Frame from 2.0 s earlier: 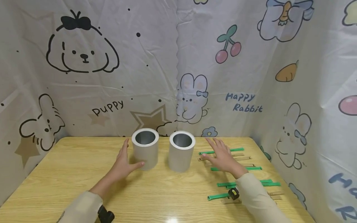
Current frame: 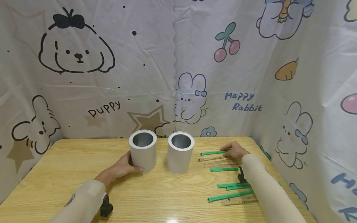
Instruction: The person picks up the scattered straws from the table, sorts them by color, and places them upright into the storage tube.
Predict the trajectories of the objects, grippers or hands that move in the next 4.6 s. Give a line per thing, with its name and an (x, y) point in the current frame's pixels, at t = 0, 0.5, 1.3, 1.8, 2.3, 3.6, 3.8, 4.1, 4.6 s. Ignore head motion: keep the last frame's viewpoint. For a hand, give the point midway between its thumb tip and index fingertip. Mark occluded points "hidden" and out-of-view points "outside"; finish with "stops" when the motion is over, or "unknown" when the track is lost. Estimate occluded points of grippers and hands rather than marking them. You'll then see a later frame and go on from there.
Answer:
green wrapped straw: (221, 152) (221, 147) (153, 114) (131, 141) stops
green wrapped straw: (234, 169) (234, 169) (234, 169) (234, 169) (234, 169) (234, 153) (224, 136) (202, 109) (149, 111)
right hand: (220, 152) (219, 146) (155, 117) (157, 119) (207, 140) (229, 152) (221, 136) (199, 113) (149, 114)

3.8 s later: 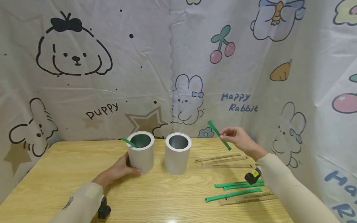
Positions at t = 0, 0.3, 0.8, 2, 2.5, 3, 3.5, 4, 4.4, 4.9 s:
green wrapped straw: (220, 136) (198, 109) (146, 112) (139, 131) stops
green wrapped straw: (239, 183) (239, 183) (239, 183) (239, 183) (239, 183) (239, 183) (241, 183) (232, 153) (197, 113) (145, 110)
right hand: (218, 136) (195, 113) (147, 115) (191, 136) (224, 162) (240, 178) (240, 181) (231, 153) (197, 119) (146, 113)

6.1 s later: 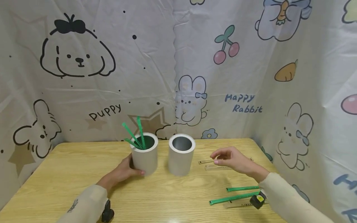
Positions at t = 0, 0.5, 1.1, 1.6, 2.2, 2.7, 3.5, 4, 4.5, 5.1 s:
green wrapped straw: (251, 188) (251, 188) (258, 189) (244, 167) (192, 108) (149, 114) (135, 133) stops
right hand: (211, 158) (243, 181) (250, 186) (238, 162) (192, 114) (150, 116) (171, 139) (205, 160) (237, 184) (247, 192)

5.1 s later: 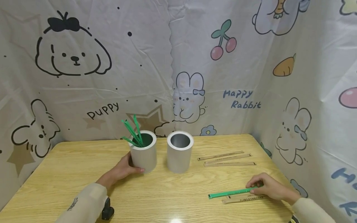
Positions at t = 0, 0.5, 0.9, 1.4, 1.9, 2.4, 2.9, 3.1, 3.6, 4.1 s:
green wrapped straw: (237, 192) (231, 180) (213, 156) (164, 112) (135, 108) (125, 125) (122, 134) stops
right hand: (246, 187) (241, 179) (221, 160) (172, 127) (143, 123) (136, 133) (137, 135) (137, 134) (144, 133) (148, 134)

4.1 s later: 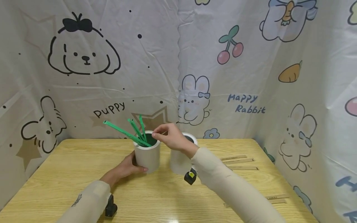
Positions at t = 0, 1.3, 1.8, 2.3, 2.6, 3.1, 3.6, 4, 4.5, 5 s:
left hand: (146, 156) (135, 153) (132, 155) (129, 156) (128, 161) (132, 164) (141, 168) (154, 169) (169, 165) (175, 160)
right hand: (154, 135) (186, 144) (197, 147) (208, 152) (213, 154) (214, 155) (216, 155) stops

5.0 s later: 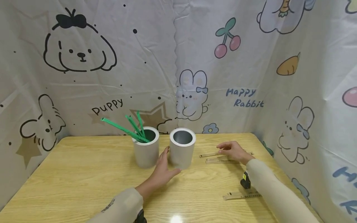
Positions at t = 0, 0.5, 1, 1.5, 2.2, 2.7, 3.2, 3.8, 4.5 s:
brown paper-wrapped straw: (218, 154) (218, 154) (221, 153) (222, 153) (206, 109) (186, 125) (173, 131) stops
brown paper-wrapped straw: (224, 158) (224, 158) (224, 158) (224, 158) (224, 158) (224, 158) (224, 158) (224, 158) (233, 152)
left hand: (174, 156) (178, 149) stops
right hand: (216, 148) (215, 149) (215, 152) (216, 154) (204, 107) (185, 124) (197, 131) (224, 152) (224, 152)

